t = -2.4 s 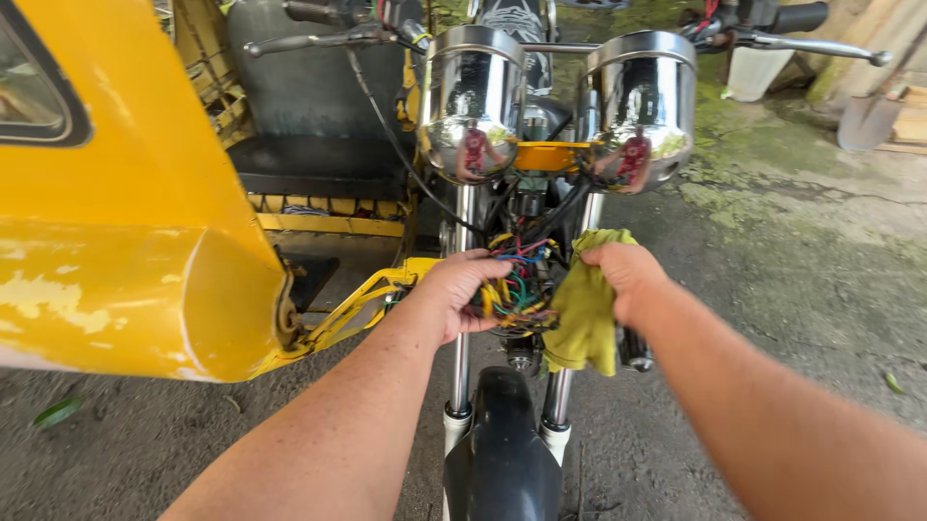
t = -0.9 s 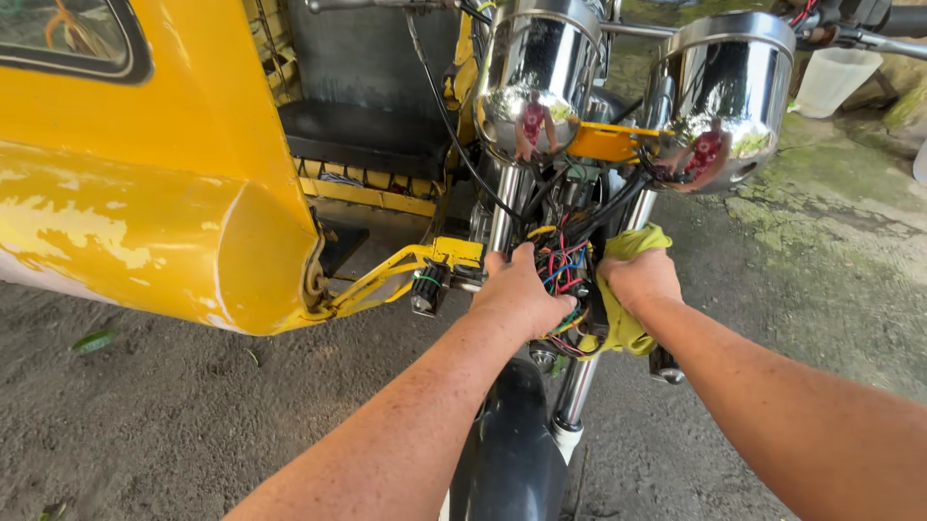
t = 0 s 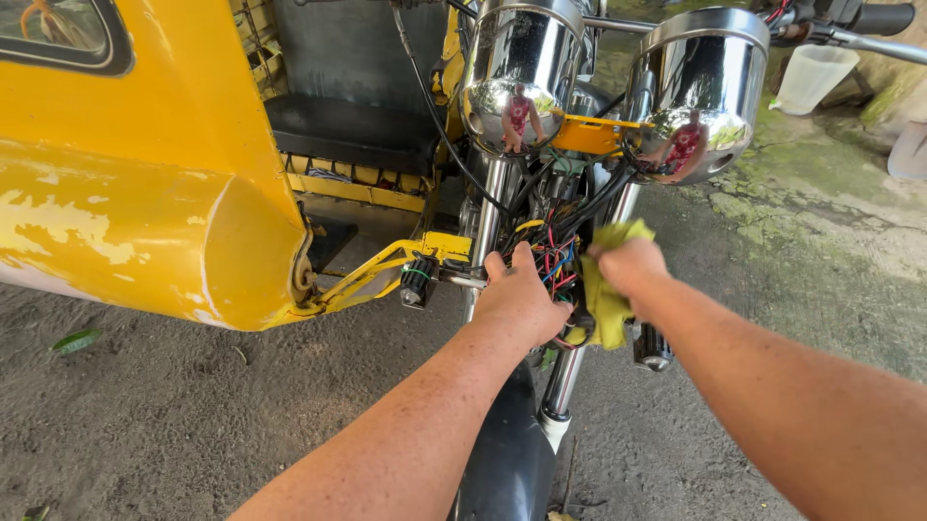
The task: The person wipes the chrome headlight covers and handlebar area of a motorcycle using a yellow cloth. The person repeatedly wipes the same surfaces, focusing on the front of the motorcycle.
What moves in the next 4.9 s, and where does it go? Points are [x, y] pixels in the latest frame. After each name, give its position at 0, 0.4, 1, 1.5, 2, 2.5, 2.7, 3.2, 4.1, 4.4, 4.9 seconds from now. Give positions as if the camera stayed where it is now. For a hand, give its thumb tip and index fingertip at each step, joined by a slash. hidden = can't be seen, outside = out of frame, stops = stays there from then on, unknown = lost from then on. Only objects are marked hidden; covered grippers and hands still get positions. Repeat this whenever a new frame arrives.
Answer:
yellow cloth: [608, 289] [617, 275] [581, 268] [605, 277] [608, 291] [627, 282] [605, 305] [500, 295] [467, 249] [480, 229] [502, 154]
left hand: [567, 317]/[513, 242] [580, 326]/[519, 250] [562, 315]/[548, 254] [551, 322]/[546, 255] [546, 323]/[541, 251] [548, 323]/[551, 251] [590, 294]/[542, 245] [423, 213]/[429, 207] [481, 178]/[484, 163] [484, 224]/[474, 215] [497, 112]/[494, 116]
right hand: [594, 246]/[601, 252] [613, 234]/[611, 230] [579, 285]/[581, 245] [615, 265]/[619, 235] [598, 265]/[602, 236] [630, 249]/[634, 227] [603, 281]/[596, 262] [623, 155]/[595, 131] [659, 63]/[641, 47] [657, 69]/[637, 49] [658, 71]/[638, 50]

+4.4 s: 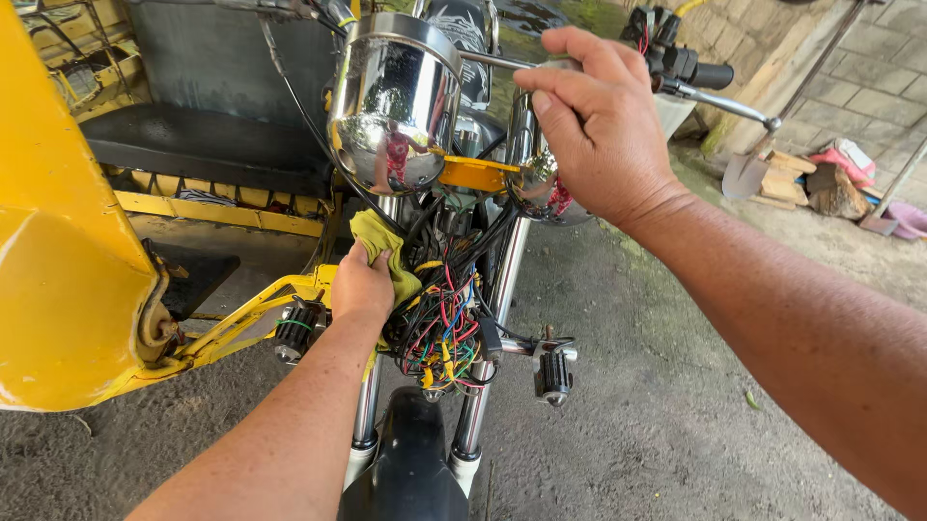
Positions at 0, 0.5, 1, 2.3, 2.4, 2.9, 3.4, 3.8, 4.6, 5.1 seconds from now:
yellow cloth: [382, 258] [389, 188] [391, 164] [414, 161] [413, 149] [413, 181] [414, 171] [416, 143] [417, 129] [414, 180]
left hand: [386, 252]/[375, 242] [379, 142]/[378, 145] [455, 65]/[433, 1] [482, 98]/[481, 54] [485, 76]/[471, 49] [417, 43]/[367, 36] [478, 78]/[458, 37] [482, 55]/outside [490, 59]/[450, 40] [422, 89]/[374, 84]
right hand: [545, 103]/[525, 81] [547, 105]/[527, 83] [536, 125]/[537, 59] [542, 142]/[542, 91] [541, 141]/[542, 91] [543, 143]/[537, 94] [539, 150]/[535, 102] [524, 197]/[516, 112] [560, 89]/[544, 42] [554, 97]/[529, 64]

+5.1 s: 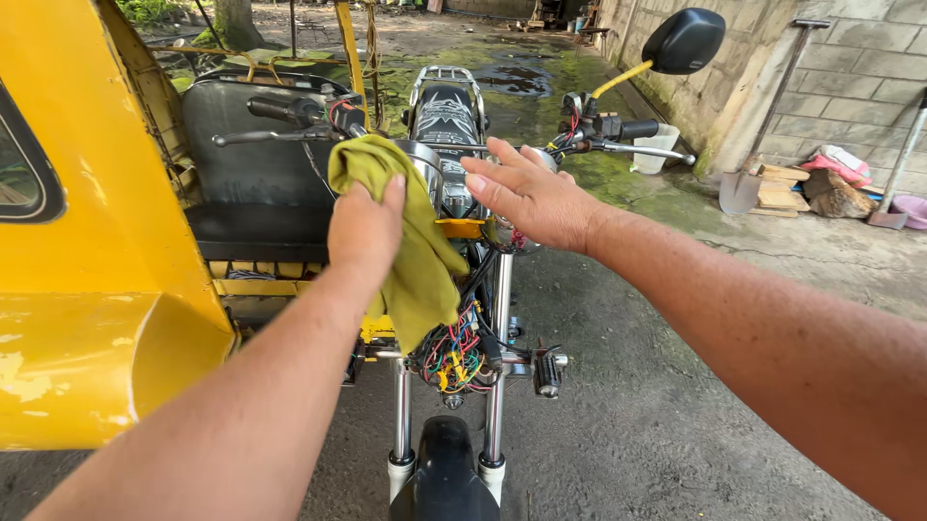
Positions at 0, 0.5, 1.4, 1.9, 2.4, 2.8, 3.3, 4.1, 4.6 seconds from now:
yellow cloth: [406, 243] [378, 209] [523, 202] [553, 182] [538, 178] [566, 171] [575, 178] [532, 210] [536, 243]
left hand: [402, 183]/[371, 183] [438, 163]/[410, 147] [478, 165]/[467, 155] [478, 146]/[472, 84] [484, 148]/[471, 82] [481, 146]/[464, 80] [481, 141]/[465, 76] [480, 131]/[464, 68] [481, 134]/[462, 69]
right hand: [474, 186]/[467, 162] [491, 176]/[480, 164] [522, 175]/[525, 155] [522, 139]/[525, 156] [488, 155]/[476, 156] [514, 157]/[504, 165] [512, 154]/[503, 163] [489, 160]/[486, 148] [552, 201]/[563, 169]

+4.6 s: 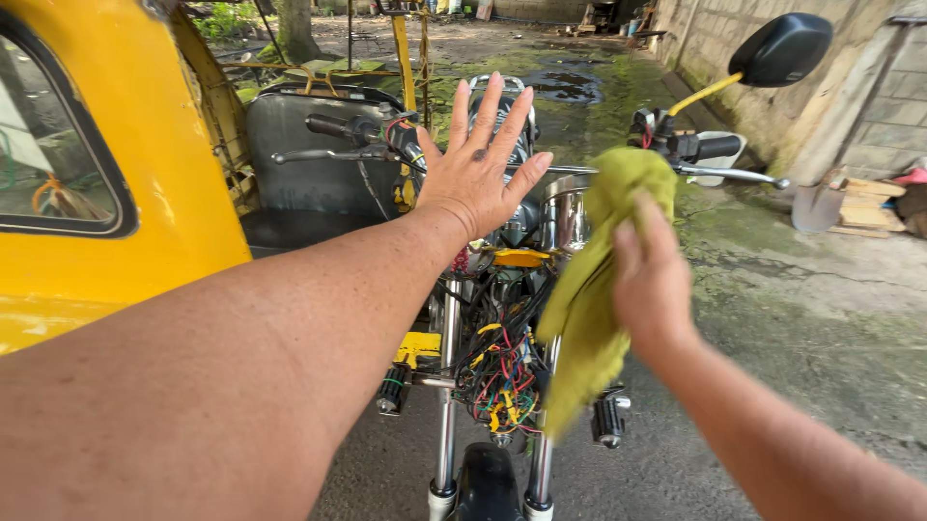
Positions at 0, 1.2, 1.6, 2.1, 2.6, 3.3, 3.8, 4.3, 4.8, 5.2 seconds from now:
yellow cloth: [601, 275] [601, 299] [649, 220] [651, 179] [561, 175] [633, 169] [445, 145] [550, 179] [683, 191] [699, 169]
left hand: [547, 160]/[528, 93] [551, 174]/[541, 105] [557, 216]/[568, 151] [560, 219]/[570, 152] [576, 201]/[582, 116] [564, 212]/[567, 133] [564, 204]/[569, 126] [561, 202]/[559, 124] [565, 198]/[565, 120] [562, 199]/[565, 120]
right hand: [622, 231]/[634, 196] [643, 248]/[625, 242] [615, 164]/[614, 159] [571, 178]/[551, 159] [540, 174]/[526, 161] [592, 185]/[581, 177] [507, 193]/[497, 183] [522, 188]/[515, 183] [606, 180]/[601, 184] [617, 168]/[610, 175]

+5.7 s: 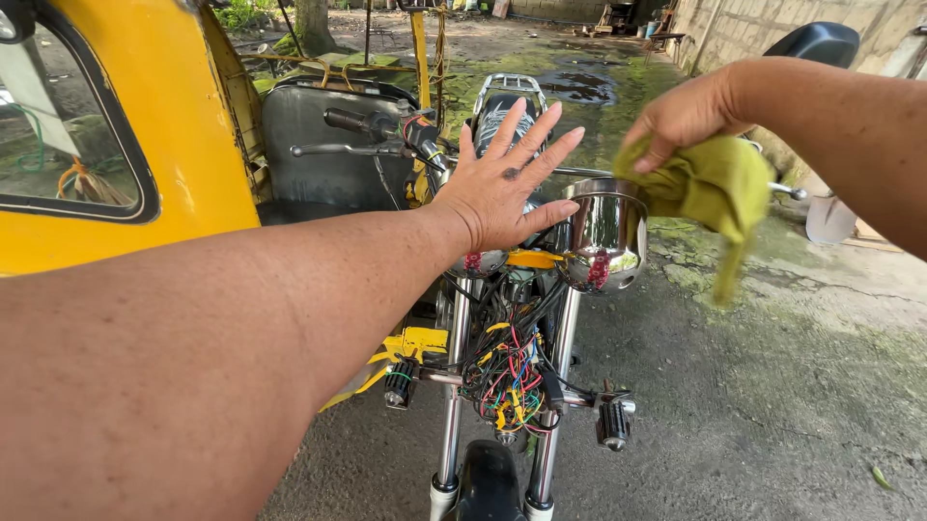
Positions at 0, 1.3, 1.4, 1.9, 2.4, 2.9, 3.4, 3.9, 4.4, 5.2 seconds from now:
yellow cloth: [707, 188] [612, 216] [616, 250] [616, 284] [609, 254] [614, 262] [631, 282] [632, 270] [638, 260] [643, 279]
left hand: [573, 212]/[578, 133] [568, 197]/[569, 121] [566, 192]/[563, 116] [558, 179]/[553, 110] [545, 163]/[541, 101] [546, 161]/[540, 101] [552, 162]/[542, 99] [558, 170]/[548, 104] stops
right hand: [633, 176]/[617, 177] [614, 242]/[585, 224] [631, 272]/[592, 246] [562, 259]/[536, 250] [549, 237]/[523, 246] [552, 246]/[521, 252] [621, 253]/[561, 231] [641, 242]/[629, 202] [636, 209]/[633, 191] [616, 203]/[613, 166]

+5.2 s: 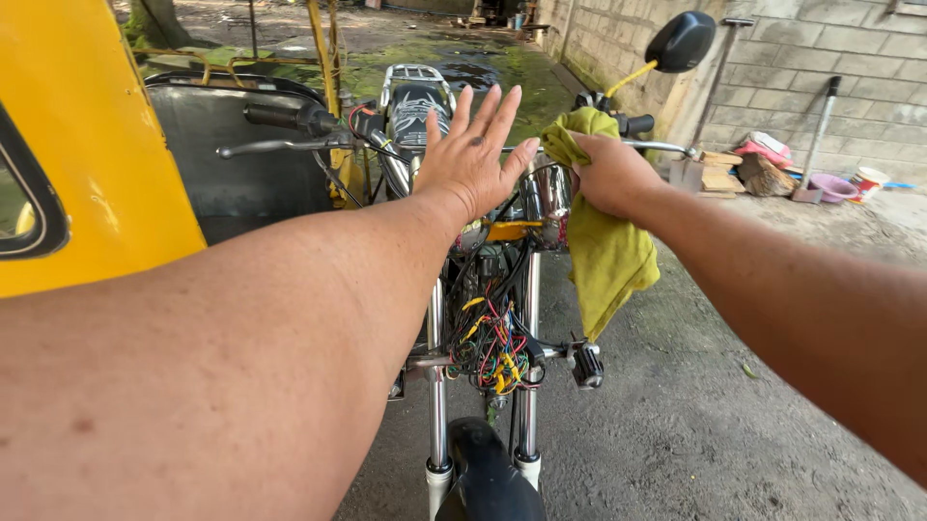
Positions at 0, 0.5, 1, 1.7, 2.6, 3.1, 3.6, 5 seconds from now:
yellow cloth: [603, 232] [610, 223] [609, 224] [506, 209] [430, 242] [399, 200] [348, 191] [327, 197]
left hand: [535, 144]/[515, 86] [534, 145]/[519, 93] [531, 142]/[511, 89] [480, 111]/[433, 85] [413, 167]/[410, 177] [394, 143]/[387, 157] [344, 145]/[321, 143] [324, 137]/[298, 137]
right hand: [574, 168]/[565, 136] [579, 183]/[545, 156] [578, 192]/[541, 170] [470, 122]/[455, 129] [442, 136]/[442, 113] [437, 142]/[431, 132] [430, 168]/[427, 149] [398, 179]/[379, 134]

